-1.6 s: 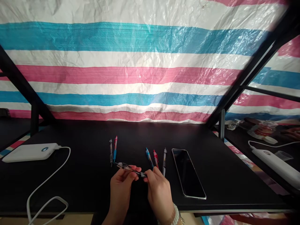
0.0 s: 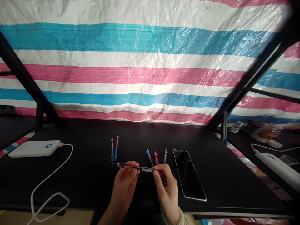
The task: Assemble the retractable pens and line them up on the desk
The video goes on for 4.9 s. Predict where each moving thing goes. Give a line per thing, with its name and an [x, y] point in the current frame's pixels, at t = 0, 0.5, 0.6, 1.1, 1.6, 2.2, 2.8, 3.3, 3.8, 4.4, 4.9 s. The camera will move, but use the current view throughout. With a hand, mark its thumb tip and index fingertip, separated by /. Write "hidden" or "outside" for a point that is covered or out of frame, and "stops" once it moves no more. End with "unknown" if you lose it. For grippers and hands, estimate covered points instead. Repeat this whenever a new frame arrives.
left hand: [135, 168]/[132, 164] [134, 167]/[131, 161] [134, 167]/[131, 160] [133, 166]/[130, 162] [130, 165]/[128, 163] [128, 164]/[125, 161] [126, 163]/[124, 161] [125, 163]/[123, 161] [127, 165]/[125, 162] [130, 165]/[128, 164] [129, 166]/[128, 164]
right hand: [156, 170]/[153, 171] [156, 169]/[152, 173] [155, 169]/[153, 174] [155, 170]/[152, 171] [151, 172]/[151, 170] [156, 170]/[154, 168] [159, 169]/[157, 168] [165, 167]/[163, 168] [173, 165]/[169, 168] [177, 167]/[172, 169] [168, 168]/[165, 168]

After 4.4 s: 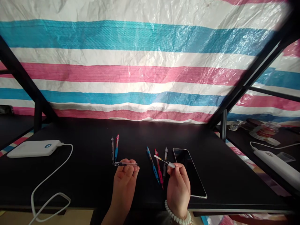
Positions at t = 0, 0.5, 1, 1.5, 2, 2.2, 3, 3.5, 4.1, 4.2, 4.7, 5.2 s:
gray-grip retractable pen: [135, 164] [139, 164] [137, 166] [137, 166] [138, 167] [136, 164] [136, 165] [136, 166] [135, 171] stops
left hand: [131, 164]/[129, 163] [130, 164]/[129, 163] [133, 166]/[129, 163] [135, 166]/[133, 162] [138, 167]/[138, 164] [135, 165]/[133, 162] [135, 165]/[134, 161] [136, 166]/[135, 164] [138, 170]/[136, 173] [139, 170]/[136, 174] [135, 168]/[136, 163] [137, 171]/[134, 170]
right hand: [178, 165]/[173, 167] [169, 166]/[166, 166] [158, 169]/[157, 166] [156, 170]/[156, 169] [159, 168]/[157, 181] [155, 170]/[156, 163] [153, 170]/[152, 173] [151, 173]/[151, 176] [154, 173]/[158, 189] [155, 172]/[158, 188] [152, 172]/[151, 180] [152, 175]/[151, 181]

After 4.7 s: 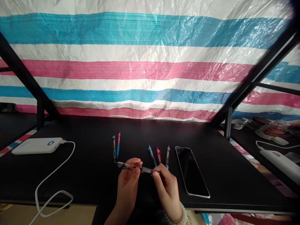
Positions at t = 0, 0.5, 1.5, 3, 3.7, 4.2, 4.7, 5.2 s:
gray-grip retractable pen: [137, 168] [137, 170] [136, 166] [138, 167] [137, 167] [138, 166] [138, 166] [133, 153]
left hand: [137, 167]/[138, 162] [139, 169]/[136, 169] [137, 166]/[133, 161] [134, 165]/[121, 156] [133, 164]/[120, 158] [134, 163]/[119, 155] [134, 162]/[120, 155] [133, 150]/[122, 138]
right hand: [154, 171]/[153, 178] [154, 173]/[153, 180] [152, 173]/[153, 185] [149, 175]/[151, 179] [149, 174]/[152, 180] [149, 173]/[152, 180] [148, 174]/[153, 182] [153, 170]/[154, 176]

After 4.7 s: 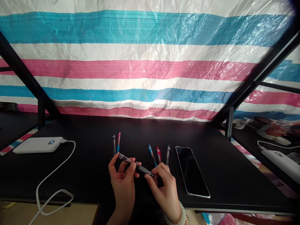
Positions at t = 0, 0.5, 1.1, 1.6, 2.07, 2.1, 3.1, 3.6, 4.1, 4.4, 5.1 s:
gray-grip retractable pen: [138, 166] [133, 153] [122, 146] stops
blue retractable pen: [154, 160] [154, 160] [154, 160] [155, 161] [144, 166] [144, 166] [136, 164] [137, 165] [135, 167] [135, 168] [135, 165]
left hand: [134, 162]/[120, 154] [133, 149]/[122, 137] [123, 141]/[124, 132] [152, 166]/[159, 166] [143, 166]/[151, 166] [142, 166]/[151, 166] [137, 166]/[139, 160] [141, 167]/[142, 160] [140, 169]/[139, 165] [142, 170]/[138, 166] [141, 165]/[139, 163]
right hand: [148, 173]/[152, 181] [153, 170]/[153, 176] [155, 169]/[153, 176] [168, 169]/[164, 173] [157, 167]/[156, 161] [156, 167]/[155, 163] [151, 171]/[143, 163] [152, 171]/[144, 166] [150, 171]/[147, 182] [151, 171]/[150, 183] [148, 170]/[145, 170]

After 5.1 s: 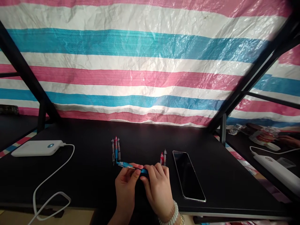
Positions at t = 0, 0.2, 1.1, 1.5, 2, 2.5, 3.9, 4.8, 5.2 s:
blue retractable pen: [134, 167] [132, 169] [132, 175] [133, 161] [141, 137] [140, 141] stops
left hand: [139, 168]/[137, 166] [138, 170]/[138, 167] [135, 172]/[136, 180] [139, 159]/[138, 164] [143, 133]/[144, 134] [145, 144]/[146, 139] [142, 146]/[142, 145] [142, 145]/[142, 143] [140, 143]/[141, 141]
right hand: [146, 173]/[143, 174] [145, 174]/[144, 181] [138, 185]/[144, 193] [136, 163]/[143, 175] [143, 142]/[144, 150] [152, 144]/[150, 155] [152, 145]/[153, 152] stops

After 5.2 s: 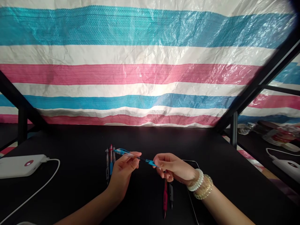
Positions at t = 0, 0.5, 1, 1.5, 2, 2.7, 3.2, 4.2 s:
blue retractable pen: [136, 157] [136, 154] [138, 152] [141, 151] [140, 152] [140, 156] stops
left hand: [139, 158]/[140, 154] [135, 154]/[136, 152] [133, 150]/[133, 147] [133, 150]/[132, 149] [134, 150]/[133, 150] [140, 157]/[139, 155] stops
right hand: [153, 161]/[156, 168] [156, 161]/[155, 161] [157, 157]/[155, 160] [158, 157]/[156, 158] [159, 153]/[158, 154] [154, 158]/[159, 156] [156, 156]/[156, 155] [156, 156]/[155, 153]

